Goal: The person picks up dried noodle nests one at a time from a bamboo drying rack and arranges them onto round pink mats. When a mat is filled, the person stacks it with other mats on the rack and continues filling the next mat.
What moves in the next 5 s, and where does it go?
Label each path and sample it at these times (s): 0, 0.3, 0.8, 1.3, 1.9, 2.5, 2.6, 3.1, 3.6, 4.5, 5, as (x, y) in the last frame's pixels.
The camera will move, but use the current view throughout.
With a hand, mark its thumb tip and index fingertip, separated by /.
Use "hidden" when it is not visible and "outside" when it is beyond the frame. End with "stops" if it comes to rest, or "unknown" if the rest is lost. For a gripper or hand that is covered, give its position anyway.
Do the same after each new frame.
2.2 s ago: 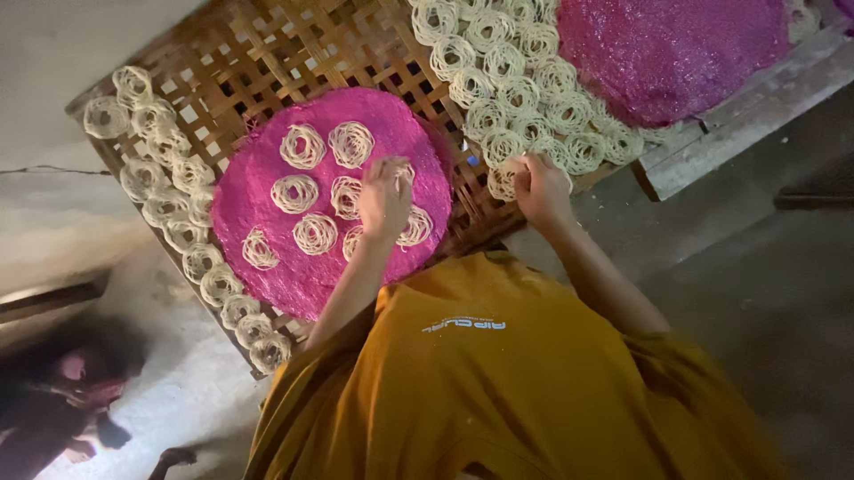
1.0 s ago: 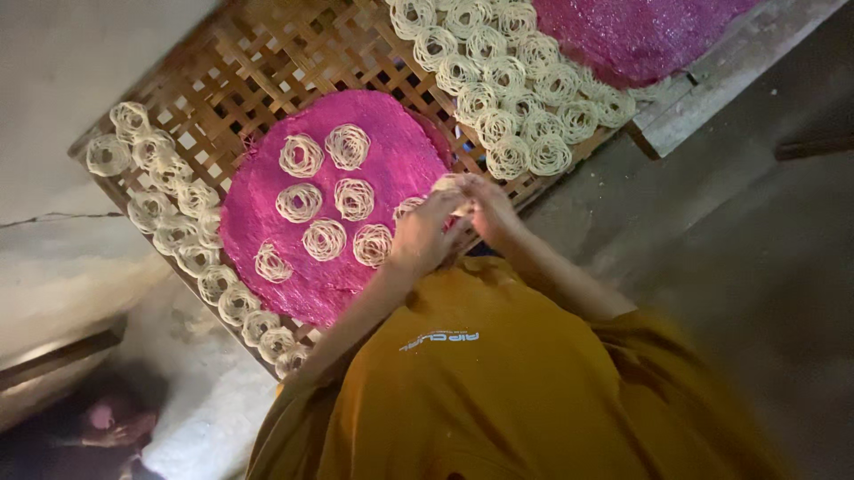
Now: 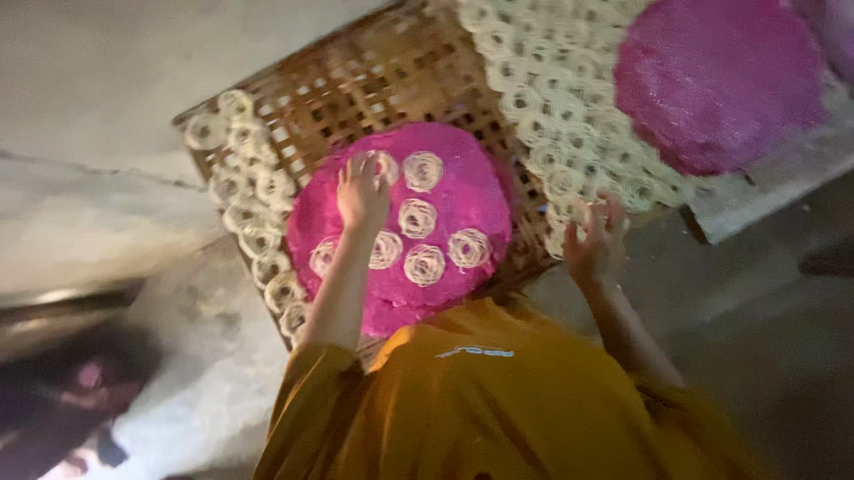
dried noodle nest: (380, 168) (380, 174) (401, 172) (445, 21) (438, 10) (440, 2) stops
dried noodle nest: (423, 169) (423, 169) (423, 169) (428, 183) (430, 186) (466, 156) (468, 134) (448, 42) (452, 35) stops
dried noodle nest: (367, 209) (367, 209) (367, 209) (367, 209) (367, 209) (367, 209) (367, 209) (368, 218) (374, 221) (459, 65) (462, 62)
left hand: (385, 177)/(374, 155) (374, 177)/(349, 156) (401, 176)/(386, 165) (425, 203)/(421, 184) (422, 204)/(411, 181) (467, 174)/(461, 163) (461, 175)/(458, 162) (367, 234)/(342, 223) (369, 225)/(358, 220) (416, 237)/(401, 219) (415, 234)/(406, 217)
right hand: (569, 216)/(582, 205) (488, 201)/(489, 190) (417, 175)/(412, 177) (436, 17)/(442, 23) (445, 16)/outside (470, 163)/(472, 179) (470, 144)/(471, 154) (449, 39)/(451, 24) (452, 67)/(459, 47) (460, 56)/(456, 44) (467, 68)/(469, 47)

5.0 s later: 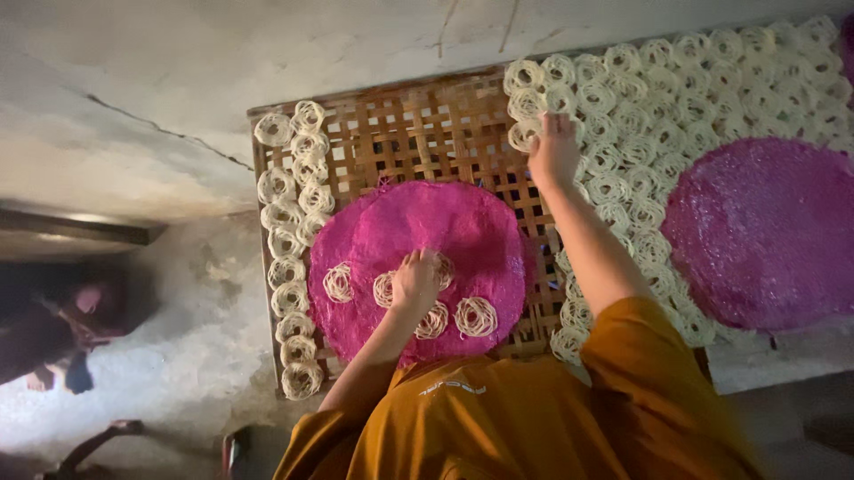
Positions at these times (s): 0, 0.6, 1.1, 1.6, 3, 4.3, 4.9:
dried noodle nest: (436, 272) (509, 207) (523, 159) (530, 157) stops
dried noodle nest: (387, 289) (387, 289) (394, 286) (396, 284) (537, 180) stops
dried noodle nest: (430, 319) (430, 319) (430, 319) (430, 319) (430, 319) (427, 313) (541, 218)
left hand: (429, 270)/(426, 251) (467, 260)/(463, 236) (393, 293)/(381, 269) (401, 276)/(394, 271) (375, 270)/(370, 260) (369, 281)/(347, 262) (344, 273)/(337, 259)
right hand: (529, 137)/(537, 119) (515, 199)/(510, 199) (535, 142)/(536, 134) (508, 187)/(510, 177) (549, 181)/(559, 154) (440, 310)/(436, 299) (534, 209)/(534, 206)

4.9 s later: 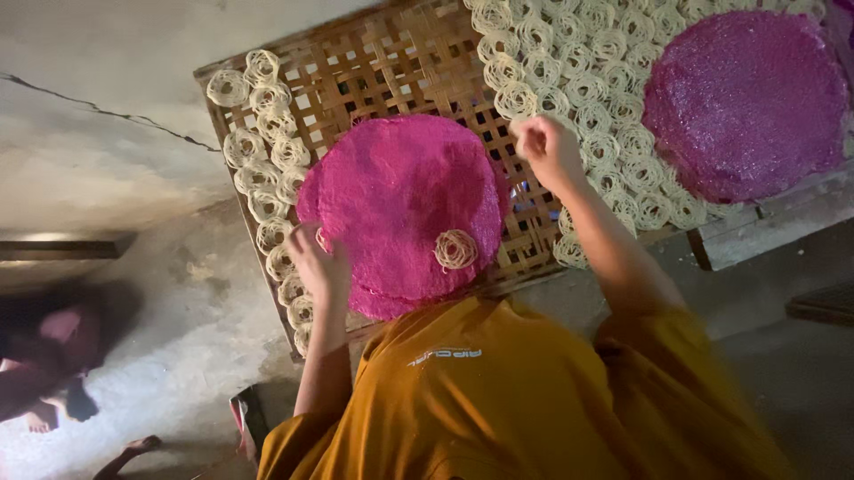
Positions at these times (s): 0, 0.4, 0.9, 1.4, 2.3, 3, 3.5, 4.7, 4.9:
dried noodle nest: (526, 137) (519, 142) (511, 149) (530, 137) (520, 147) (517, 138) (523, 132) stops
dried noodle nest: (455, 249) (455, 249) (455, 249) (455, 249) (455, 249) (455, 249) (455, 249) (513, 243) (532, 179)
left hand: (335, 239)/(324, 225) (435, 218)/(434, 206) (497, 159)/(493, 131) (501, 143)/(508, 141) (497, 166)/(496, 154) (487, 153)/(488, 148) (452, 207)/(447, 189) (501, 271)/(486, 243) (485, 257)/(476, 237)
right hand: (515, 136)/(513, 134) (523, 167)/(514, 155) (522, 137)/(524, 136) (535, 136)/(531, 125) (525, 148)/(525, 136) (528, 141)/(533, 126) (520, 170)/(519, 161) (502, 249)/(496, 226) (522, 171)/(516, 164)

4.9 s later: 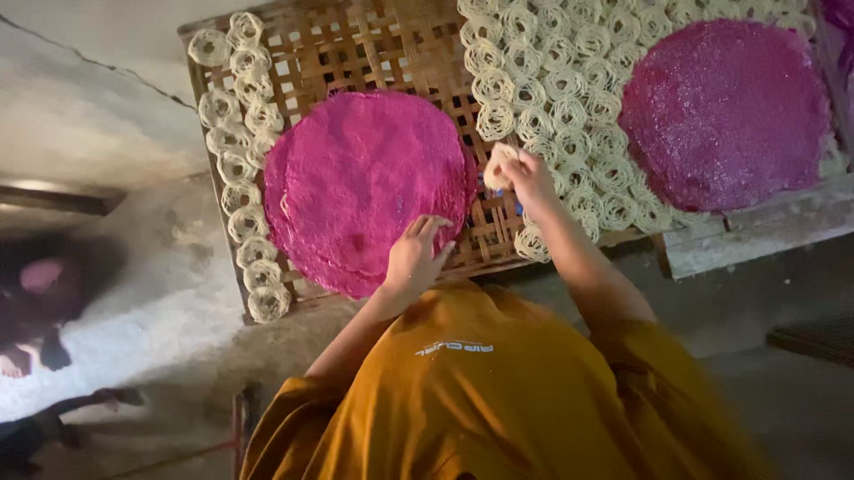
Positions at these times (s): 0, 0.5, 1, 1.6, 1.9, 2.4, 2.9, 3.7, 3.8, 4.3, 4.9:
round pink mat: (367, 192) (367, 192) (370, 195) (392, 185) (402, 184) (449, 169) (788, 73) (726, 127) stops
dried noodle nest: (499, 167) (497, 148) stops
dried noodle nest: hidden hidden hidden hidden hidden (355, 146) (355, 146) (361, 146) (362, 145) (471, 168) (510, 180)
left hand: (453, 243)/(446, 222) (419, 247)/(414, 232) (352, 223)/(328, 202) (371, 215)/(365, 193) (383, 203)/(348, 176) (323, 204)/(314, 188) (296, 200)/(283, 191) (356, 142)/(343, 128) (364, 138)/(355, 125) (452, 191)/(444, 170) (397, 144)/(385, 129)
right hand: (501, 163)/(498, 157) (500, 147)/(509, 120) (427, 208)/(433, 192) (381, 200)/(382, 194) (391, 177)/(392, 180) (503, 131)/(511, 142) outside (581, 182)/(585, 173) (526, 184)/(528, 179) (487, 163)/(481, 158) (521, 185)/(528, 164)

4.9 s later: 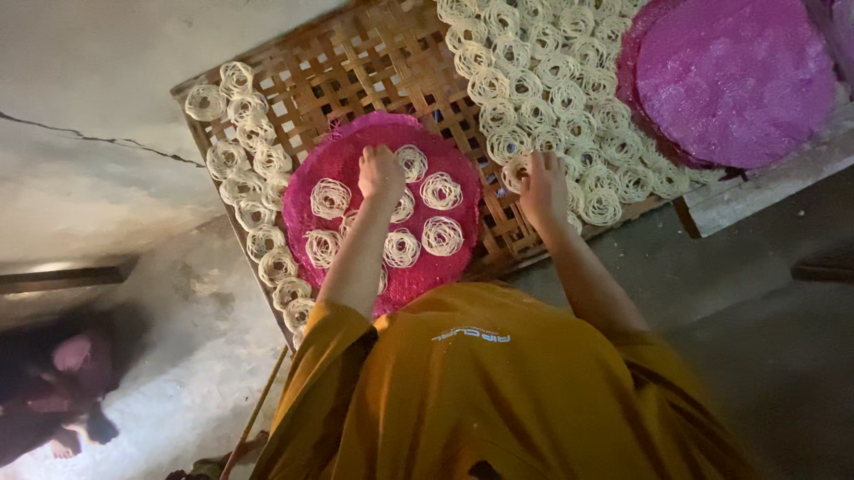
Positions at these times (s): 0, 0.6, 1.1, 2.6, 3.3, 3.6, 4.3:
dried noodle nest: (408, 164) (419, 158) (529, 196) (529, 203) (529, 203) (529, 203) hidden
dried noodle nest: (440, 191) (440, 191) (442, 190) (524, 234) (532, 235) (532, 235) hidden
dried noodle nest: (442, 236) (442, 236) (442, 236) (442, 235) (452, 241) (479, 248) (433, 25)
dried noodle nest: (330, 199) (330, 199) (330, 199) (330, 199) (330, 199) (330, 199) (346, 210)
left hand: (398, 159)/(384, 147) (426, 157)/(420, 163) (442, 193)/(436, 167) (439, 238)/(438, 212) (462, 239)/(455, 229) (456, 241)/(452, 224) (343, 207)/(332, 199)
right hand: (528, 175)/(532, 153) (500, 189)/(498, 179) (529, 190)/(528, 184) (526, 234)/(531, 211) (483, 248)/(478, 242) (488, 249)/(480, 233) (425, 14)/outside

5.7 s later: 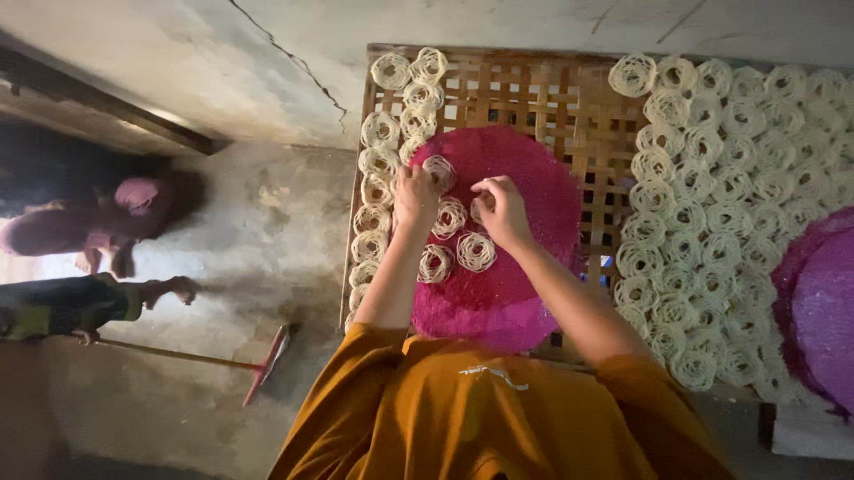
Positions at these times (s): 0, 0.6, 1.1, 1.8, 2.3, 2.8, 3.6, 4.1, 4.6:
dried noodle nest: (436, 173) (451, 177) (456, 174) (583, 141) (614, 111) (623, 108) stops
dried noodle nest: (480, 209) (480, 209) (480, 209) (480, 209) (494, 225) (496, 223) (608, 189) (610, 139) (620, 140)
dried noodle nest: (422, 221) (422, 221) (422, 221) (422, 221) (422, 221) (422, 221) (422, 221) (422, 221) (446, 205)
left hand: (430, 180)/(416, 170) (435, 195)/(426, 177) (438, 210)/(429, 191) (478, 224)/(484, 205) (478, 222)/(477, 206) (481, 221)/(480, 207) (417, 226)/(397, 197) (423, 227)/(410, 214) (440, 231)/(433, 195)
right hand: (474, 198)/(474, 188) (483, 177)/(486, 171) (465, 179)/(470, 176) (578, 140)/(586, 120) (625, 106)/(637, 82) (525, 222)/(523, 218) (605, 181)/(599, 189) (611, 133)/(621, 117) (548, 168)/(556, 150)

